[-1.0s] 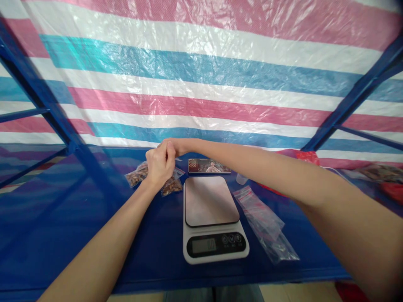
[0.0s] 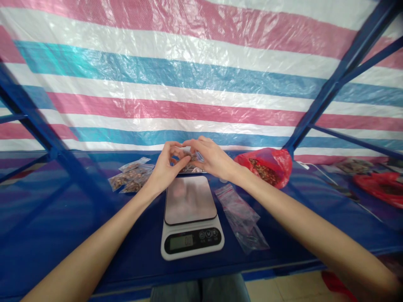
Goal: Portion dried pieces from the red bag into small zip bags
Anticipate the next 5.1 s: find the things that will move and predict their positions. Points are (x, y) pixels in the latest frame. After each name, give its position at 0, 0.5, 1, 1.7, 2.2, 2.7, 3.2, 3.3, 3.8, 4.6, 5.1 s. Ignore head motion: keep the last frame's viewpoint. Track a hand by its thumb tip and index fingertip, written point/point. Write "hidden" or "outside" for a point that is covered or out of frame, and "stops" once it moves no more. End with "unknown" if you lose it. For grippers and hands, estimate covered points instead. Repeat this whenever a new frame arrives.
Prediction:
small clear zip bag of dried pieces: (187, 157) (188, 153) (191, 153) (205, 153) (194, 172) (197, 172) (179, 159) (180, 162) (198, 182) (198, 171) (198, 174)
left hand: (190, 157)/(184, 147) (188, 154)/(179, 141) (185, 150)/(175, 142) (188, 153)/(186, 165) (197, 160)/(184, 180) (206, 165)/(199, 174) (181, 145)/(175, 158) (186, 148)/(179, 163) (211, 181)/(198, 186) (201, 179)/(190, 186) (204, 178)/(189, 186)
right hand: (190, 160)/(181, 148) (199, 148)/(199, 153) (200, 154)/(203, 158) (205, 149)/(211, 155) (192, 170)/(197, 176) (200, 174)/(203, 185) (224, 148)/(219, 150) (219, 153)/(216, 157) (190, 190)/(200, 202) (196, 178)/(198, 188) (196, 178)/(198, 187)

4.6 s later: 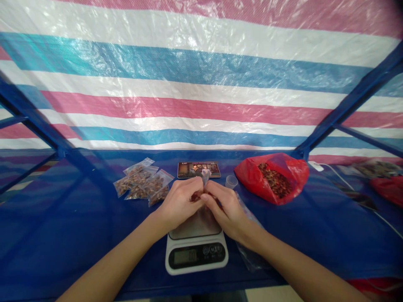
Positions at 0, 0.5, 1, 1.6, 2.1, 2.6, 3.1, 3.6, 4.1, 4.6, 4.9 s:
small clear zip bag of dried pieces: (204, 185) (204, 189) (206, 191) (200, 193) (200, 193) (202, 192) (202, 193) (205, 194) (205, 187) (204, 188) (199, 184)
left hand: (207, 193)/(195, 201) (210, 194)/(194, 201) (211, 194)/(210, 196) (202, 188)/(201, 198) (202, 189)/(198, 199) (205, 191)/(201, 198) (202, 189)/(198, 200) (204, 189)/(201, 200) (202, 188)/(203, 198) (195, 183)/(197, 195) (194, 180)/(195, 187)
right hand: (202, 195)/(203, 204) (202, 195)/(203, 204) (211, 183)/(212, 194) (205, 188)/(202, 189) (206, 186)/(205, 192) (206, 185)/(207, 192) (205, 189)/(205, 193) (207, 191)/(209, 195) (210, 190)/(216, 191) (209, 194)/(210, 183) (212, 178)/(215, 169)

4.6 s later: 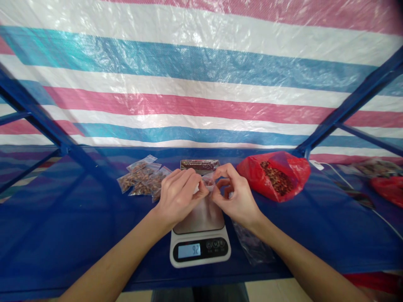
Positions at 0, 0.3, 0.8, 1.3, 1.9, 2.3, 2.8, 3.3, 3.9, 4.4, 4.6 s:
small clear zip bag of dried pieces: (207, 185) (203, 181) (209, 167) (292, 173) (275, 168) (280, 166) (285, 166) (284, 167) (280, 170) (287, 168) (290, 167)
left hand: (199, 180)/(201, 191) (198, 177)/(199, 184) (185, 159)/(189, 170) (192, 175)/(199, 179) (188, 170)/(194, 174) (187, 169)/(193, 173) (188, 168)/(193, 173) (188, 169)/(193, 173) (188, 169)/(193, 173) (186, 168)/(191, 172) (183, 165)/(188, 169)
right hand: (212, 190)/(213, 180) (215, 175)/(218, 166) (221, 168)/(218, 166) (305, 174)/(308, 171) (275, 158)/(272, 159) (282, 161)/(279, 163) (285, 159)/(285, 165) (287, 162)/(288, 165) (288, 168)/(289, 172) unknown

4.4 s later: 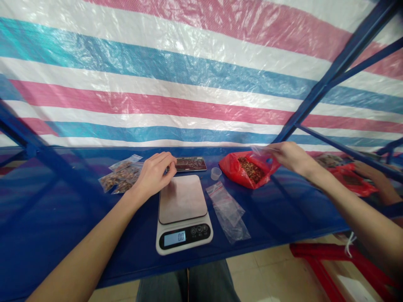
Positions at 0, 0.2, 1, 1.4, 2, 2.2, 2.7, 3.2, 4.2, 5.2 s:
small clear zip bag of dried pieces: (258, 159) (259, 157) (225, 205) (222, 201) (230, 196) stops
small clear zip bag of dried pieces: hidden hidden (146, 185) (146, 185) (146, 185) (146, 185) (147, 182) (147, 178) (152, 163) (190, 145)
left hand: (172, 163)/(177, 167) (169, 160)/(173, 164) (160, 155)/(164, 159) (158, 154)/(162, 157) (144, 154)/(149, 158) (143, 154)/(147, 159) (130, 150)/(133, 156) (133, 150)/(136, 156) (149, 156)/(147, 151) (195, 140)/(187, 150)

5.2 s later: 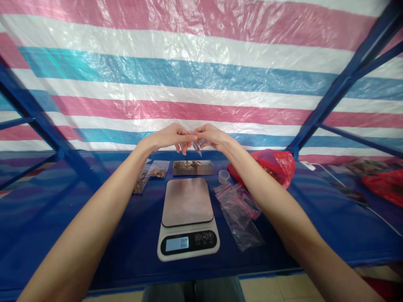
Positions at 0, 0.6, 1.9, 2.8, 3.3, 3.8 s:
left hand: (200, 139)/(193, 150) (196, 144)/(198, 148) (194, 136)/(187, 143) (189, 139)/(187, 146) (191, 141)/(187, 146) (190, 140)/(184, 143)
right hand: (183, 137)/(193, 141) (182, 134)/(192, 142) (186, 136)/(186, 137) (191, 138)/(195, 142) (189, 142)/(192, 134) (193, 137)/(194, 127)

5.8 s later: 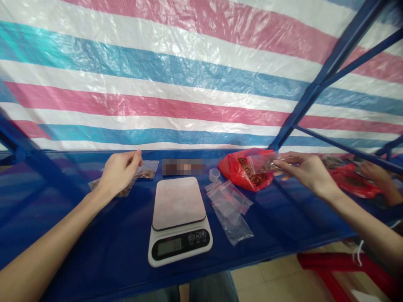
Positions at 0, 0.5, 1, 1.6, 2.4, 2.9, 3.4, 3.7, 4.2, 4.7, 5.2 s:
small clear zip bag of dried pieces: (262, 164) (257, 157) (259, 151) (230, 206) (234, 207) (245, 178) (236, 183) (230, 193) (224, 206) stops
small clear zip bag of dried pieces: (147, 170) (147, 170) (147, 170) (147, 170) (147, 170) (147, 170) (147, 170) (147, 170) (147, 170) (145, 168) (160, 150)
left hand: (142, 152)/(139, 168) (137, 151)/(135, 167) (137, 151)/(135, 167) (138, 153)/(135, 168) (157, 161)/(154, 177) (240, 183)/(225, 193) (237, 198)/(227, 207) (234, 195)/(219, 209) unknown
right hand: (271, 161)/(273, 161) (258, 146)/(259, 148) (267, 149)/(264, 150) (240, 226)/(229, 198) (242, 199)/(244, 196) (258, 181)/(260, 184) (248, 190)/(252, 196) (244, 197)/(243, 194) (218, 188)/(212, 180) (147, 171)/(149, 167) (152, 155)/(161, 152)

